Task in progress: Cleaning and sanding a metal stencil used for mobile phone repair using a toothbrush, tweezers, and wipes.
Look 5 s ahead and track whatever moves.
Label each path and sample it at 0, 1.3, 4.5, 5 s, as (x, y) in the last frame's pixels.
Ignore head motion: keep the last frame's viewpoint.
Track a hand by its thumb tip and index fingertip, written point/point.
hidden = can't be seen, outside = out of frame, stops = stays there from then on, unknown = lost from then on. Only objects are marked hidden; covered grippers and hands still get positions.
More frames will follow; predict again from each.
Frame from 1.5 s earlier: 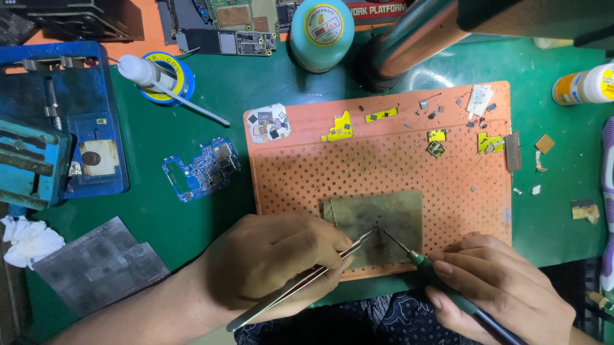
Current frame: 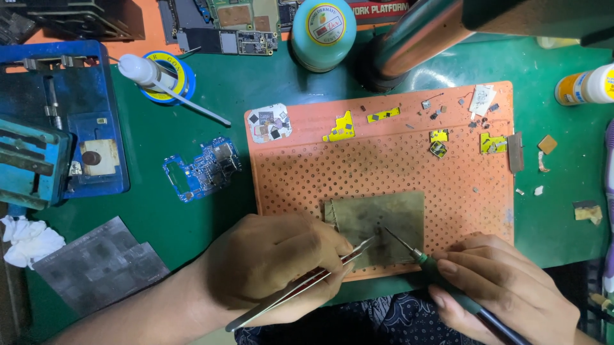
metal tweezers: (301, 283) (302, 283) (282, 308) (269, 320)
purple and white toothbrush: (609, 182) (609, 182) outside hidden
left hand: (348, 269)/(334, 275) (347, 267)/(335, 268) (344, 282)/(340, 261) (331, 301)/(327, 281)
right hand: (433, 295)/(443, 267) (423, 297)/(433, 271) outside unknown

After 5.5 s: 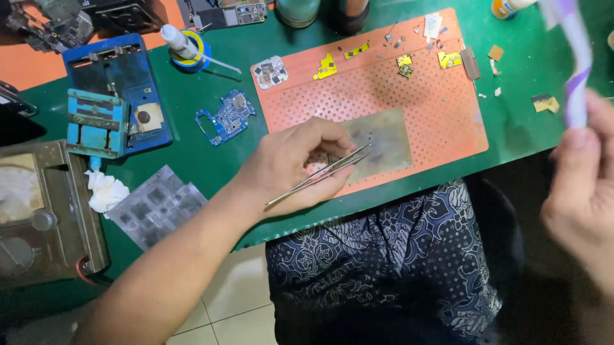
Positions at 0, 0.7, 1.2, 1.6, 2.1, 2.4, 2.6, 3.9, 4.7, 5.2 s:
metal tweezers: (319, 174) (314, 174) (311, 176) (311, 175) (308, 176) (308, 176) (307, 178) (499, 178) (493, 180) (506, 170)
purple and white toothbrush: hidden (441, 194) (406, 193) (411, 194) (404, 179) (430, 182) (439, 177) hidden hidden (582, 89)
crumpled white tissue: (106, 191) (106, 191) (106, 191) (106, 191) (106, 191) (106, 191) (106, 191) (103, 203) (245, 227) (315, 184)
left hand: (345, 176)/(345, 148) (343, 170)/(338, 144) (339, 168)/(338, 145) (339, 169)/(337, 145) (338, 173)/(336, 140) (337, 174)/(335, 141) (337, 174)/(334, 140) (86, 219)/(87, 177) (243, 253)/(237, 261) (323, 208)/(321, 194)

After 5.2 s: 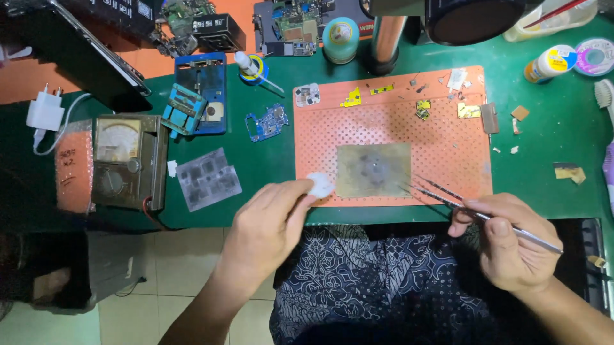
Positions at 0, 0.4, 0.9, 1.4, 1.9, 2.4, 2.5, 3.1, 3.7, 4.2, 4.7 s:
metal tweezers: (485, 215) (487, 207) (453, 223) (478, 238) (419, 218) (385, 218) (385, 218) (402, 231) (499, 198) (467, 188) (448, 187)
crumpled white tissue: (320, 185) (381, 158) (386, 164) (360, 187) (360, 198) (362, 197) (361, 198) (364, 198) (328, 181) (354, 144) (362, 156)
left hand: (312, 201)/(313, 190) (370, 173)/(374, 173) (382, 176)/(387, 168) (362, 200)/(361, 194) (358, 203)/(353, 201) (362, 206)/(360, 206) (364, 206)/(360, 207) (363, 210)/(361, 208) (307, 173)/(320, 172) (354, 140)/(341, 137) (354, 152)/(349, 149)
right hand: (494, 219)/(471, 204) (501, 211)/(478, 193) (456, 231)/(441, 214) (456, 238)/(459, 224) (443, 284)/(421, 219) (403, 247)/(389, 211) (407, 249)/(390, 212) (411, 247)/(400, 226) (500, 219)/(482, 190) (419, 191)/(421, 175) (407, 188)/(412, 176)

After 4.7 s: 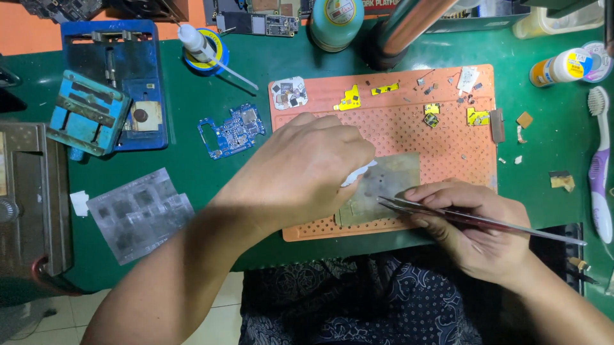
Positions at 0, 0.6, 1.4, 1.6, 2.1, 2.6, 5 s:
metal tweezers: (480, 220) (478, 220) (596, 217) (554, 217) (500, 215) (489, 216) hidden
crumpled white tissue: (357, 173) (357, 172) (368, 223) (355, 174) (354, 177) (360, 193) (38, 225)
gray metal stencil sheet: (141, 215) (141, 215) (141, 215) (141, 215) (141, 215) (141, 215) (174, 252)
left hand: (359, 176)/(351, 172) (362, 177)/(356, 171) (366, 219)/(355, 227) (382, 201)/(348, 185) (348, 216)/(348, 181) (349, 219)/(352, 191) (198, 307)/(178, 274)
right hand: (424, 218)/(431, 205) (417, 219)/(425, 207) (558, 210)/(595, 207) (500, 210)/(522, 207) (437, 217)/(447, 204) (431, 218)/(436, 202) unknown

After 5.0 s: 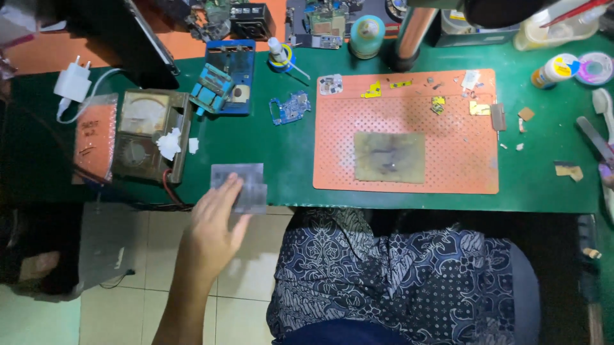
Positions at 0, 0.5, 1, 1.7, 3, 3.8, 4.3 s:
gray metal stencil sheet: (239, 188) (259, 197) (379, 149) (377, 154) (356, 101) (358, 110) (364, 127)
left hand: (249, 217)/(242, 183) (266, 227)/(257, 190) (363, 186)/(353, 149) (364, 203)/(378, 154) (362, 141)/(354, 103) (366, 153)/(346, 116) (363, 169)/(358, 135)

